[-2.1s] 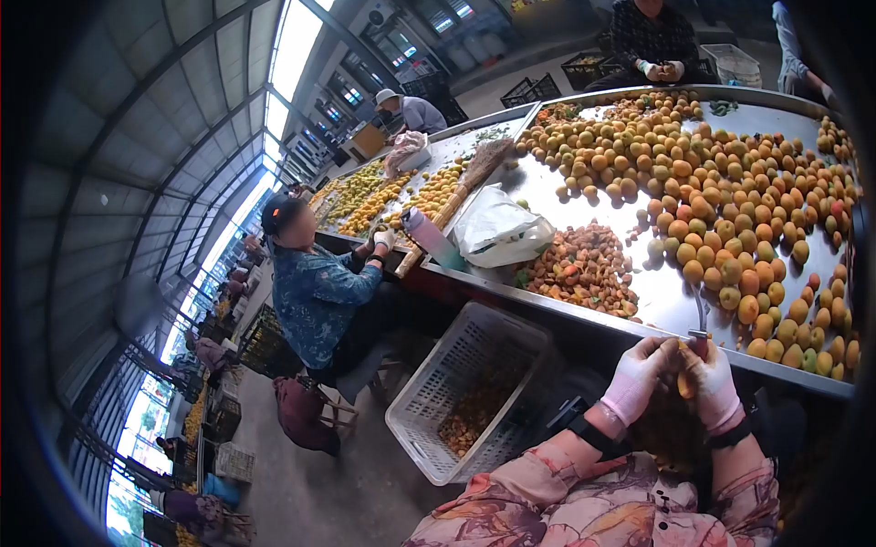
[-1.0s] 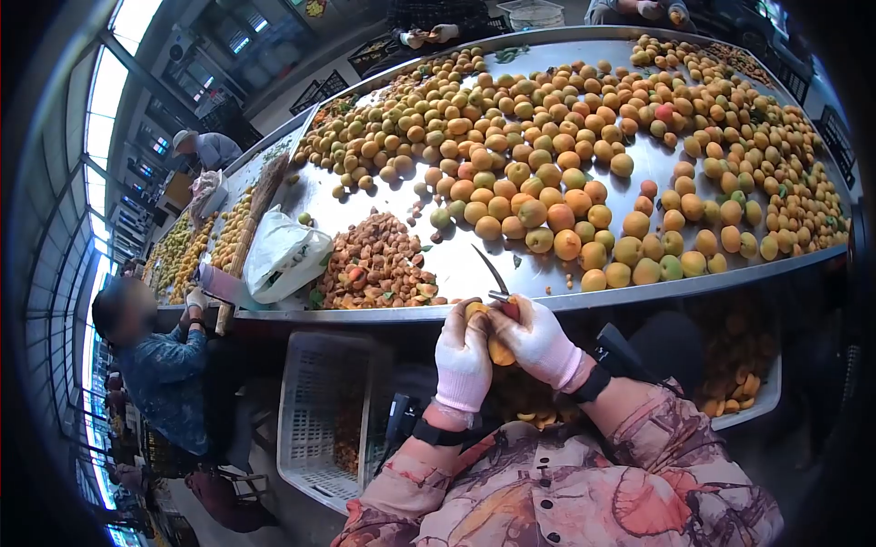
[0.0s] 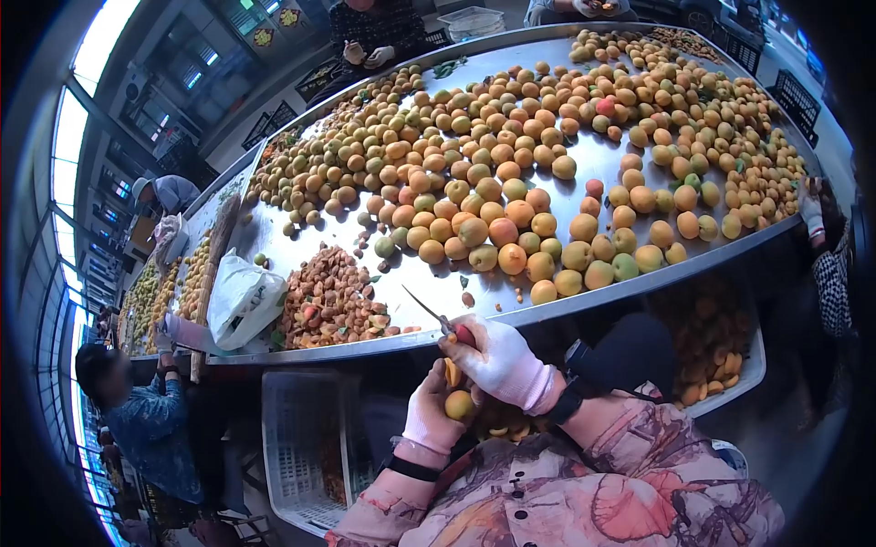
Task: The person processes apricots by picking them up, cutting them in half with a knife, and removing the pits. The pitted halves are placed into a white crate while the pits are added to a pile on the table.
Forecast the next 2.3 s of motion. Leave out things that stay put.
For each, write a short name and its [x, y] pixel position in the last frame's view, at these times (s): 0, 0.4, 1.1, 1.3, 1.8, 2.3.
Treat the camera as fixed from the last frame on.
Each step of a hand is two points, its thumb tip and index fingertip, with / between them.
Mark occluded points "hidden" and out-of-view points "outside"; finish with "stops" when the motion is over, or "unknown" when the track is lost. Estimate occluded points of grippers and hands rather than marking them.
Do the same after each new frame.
curved knife with red handle: [448, 325] [590, 205] [595, 218] [578, 217] [810, 230] hidden
orange apricot: [512, 258] [512, 258] [515, 257] [497, 259] [258, 77] hidden
left hand: [433, 364]/[458, 355] [475, 350]/[479, 352] [522, 271]/[516, 233] [511, 272]/[493, 239] [239, 124]/[260, 7] unknown
right hand: [446, 346]/[453, 335] [567, 220]/[557, 226] [586, 226]/[578, 234] [570, 230]/[564, 240] [796, 253]/[775, 234] unknown

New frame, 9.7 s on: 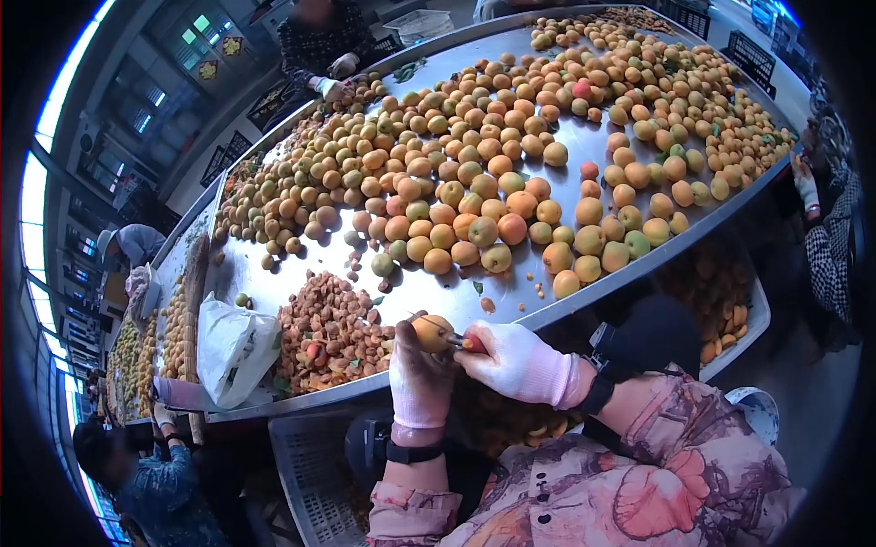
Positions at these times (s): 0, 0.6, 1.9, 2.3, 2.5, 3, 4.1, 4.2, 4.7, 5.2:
curved knife with red handle: [458, 342] [466, 299] [465, 326] [469, 323] [470, 319] [469, 337] [475, 338] [476, 339] [476, 332] [469, 334]
orange apricot: [433, 334] [444, 332] [441, 328] [446, 327] [444, 327] [435, 325] [437, 326] [438, 327] [447, 319] [438, 318]
left hand: [429, 337]/[423, 314] [424, 329]/[435, 309] [436, 329]/[441, 310] [450, 330]/[447, 312] [456, 333]/[446, 308] [417, 333]/[441, 308] [457, 338]/[398, 293] [460, 342]/[394, 292] [449, 323]/[441, 297] [419, 322]/[432, 297]
right hand: [460, 357]/[476, 351] [455, 325]/[463, 327] [473, 342]/[478, 330] [475, 339]/[479, 329] [473, 356]/[469, 355] [477, 355]/[478, 347] [486, 349]/[492, 336] [488, 348]/[495, 336] [485, 341]/[490, 330] [479, 346]/[486, 337]

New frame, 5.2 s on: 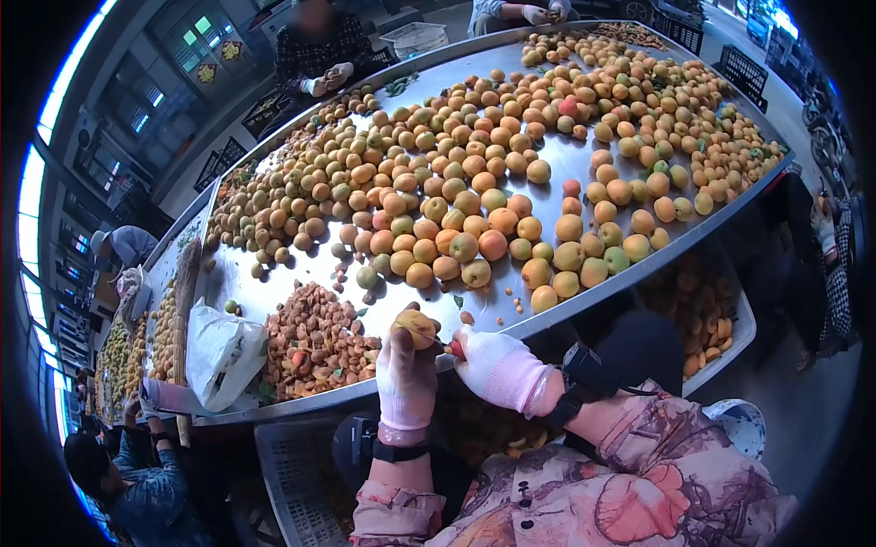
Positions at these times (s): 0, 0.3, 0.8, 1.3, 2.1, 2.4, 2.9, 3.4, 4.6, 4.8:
curved knife with red handle: [446, 346] [443, 348] [458, 309] [444, 353] [496, 301] [519, 253] [500, 257] [503, 260] [568, 214] [567, 206]
orange apricot: [415, 330] [396, 330] [445, 337] [456, 341] [473, 346] [455, 343] [468, 356] [480, 365] hidden hidden
left hand: [396, 333]/[411, 309] [375, 332]/[398, 311] [447, 339]/[443, 321] [429, 346]/[449, 345] [481, 363]/[470, 334] [465, 351]/[444, 321] [476, 374]/[464, 338] [488, 370]/[474, 335] [470, 295]/[439, 278] [483, 291]/[458, 280]
right hand: [455, 357]/[462, 349] [460, 354]/[468, 345] [444, 324]/[457, 334] [443, 361]/[459, 356] [480, 317]/[477, 323] [493, 268]/[483, 283] [476, 257]/[472, 280] [478, 266]/[480, 278] [555, 220]/[545, 236] [557, 210]/[546, 228]

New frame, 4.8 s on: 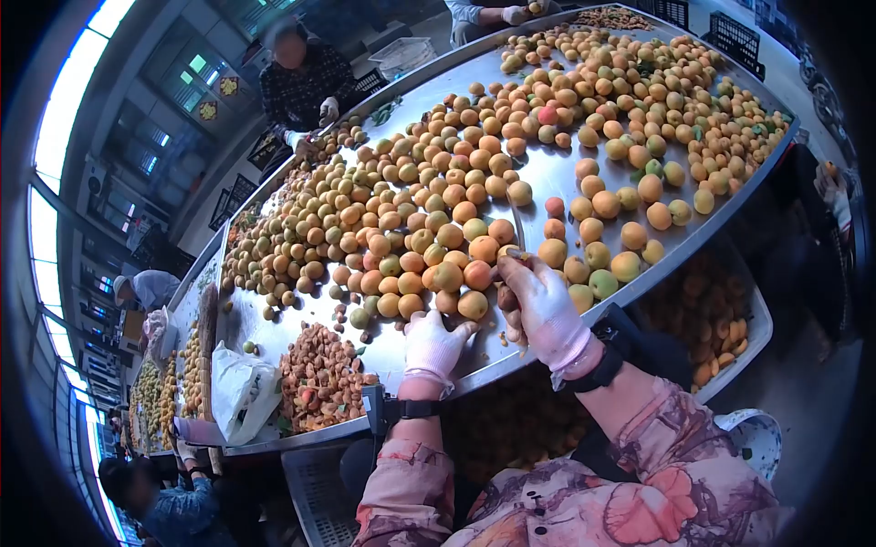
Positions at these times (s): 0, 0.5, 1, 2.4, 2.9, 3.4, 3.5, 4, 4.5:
curved knife with red handle: [521, 253] [519, 255] [477, 291] [432, 380] [415, 374] [420, 380] [421, 380] [423, 387] [425, 378]
greenish-yellow apricot: [448, 278] [448, 278] [436, 307] [415, 383] [404, 379] [396, 373] [395, 374] [387, 381] [399, 369]
left hand: [465, 329]/[442, 319] [408, 337]/[395, 330] [449, 315]/[430, 291] [369, 367]/[415, 366] [355, 363]/[401, 362] [338, 366]/[395, 354] [337, 368]/[396, 355] [330, 371]/[367, 342] [346, 362]/[393, 344]
right hand: [509, 259]/[500, 278] [509, 263]/[507, 272] [478, 311]/[482, 302] [437, 391]/[443, 380] [420, 403]/[422, 410] [429, 397]/[434, 388] [429, 398]/[435, 387] [434, 401]/[436, 391] [437, 394]/[439, 382]

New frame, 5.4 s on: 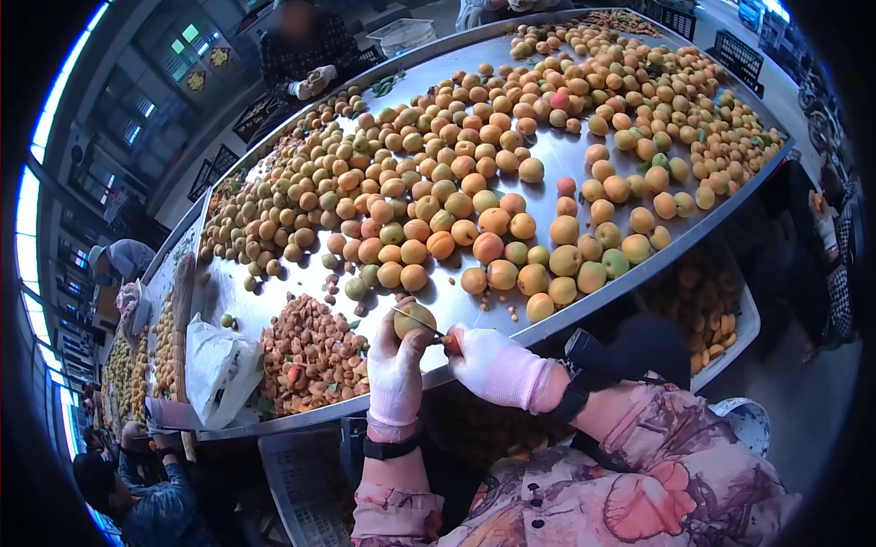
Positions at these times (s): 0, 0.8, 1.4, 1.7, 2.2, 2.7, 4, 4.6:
curved knife with red handle: [442, 336] [444, 342] [443, 337] [439, 316] [424, 366] [475, 271] [449, 281] [459, 267]
greenish-yellow apricot: [415, 324] [411, 328] [370, 326] [384, 335] [406, 349] [427, 362] [441, 360] [444, 353]
left hand: [408, 329]/[414, 307] [379, 325]/[417, 304] [359, 327]/[373, 308] [420, 326]/[431, 325] [411, 335]/[438, 334] [403, 336]/[436, 342] [383, 327]/[440, 318] [391, 318]/[447, 317]
right hand: [451, 356]/[455, 349] [456, 357]/[460, 346] [454, 351]/[458, 341] [430, 327]/[449, 325] [429, 365]/[438, 355] [458, 284]/[459, 310] [417, 308]/[402, 298] [426, 300]/[412, 297]

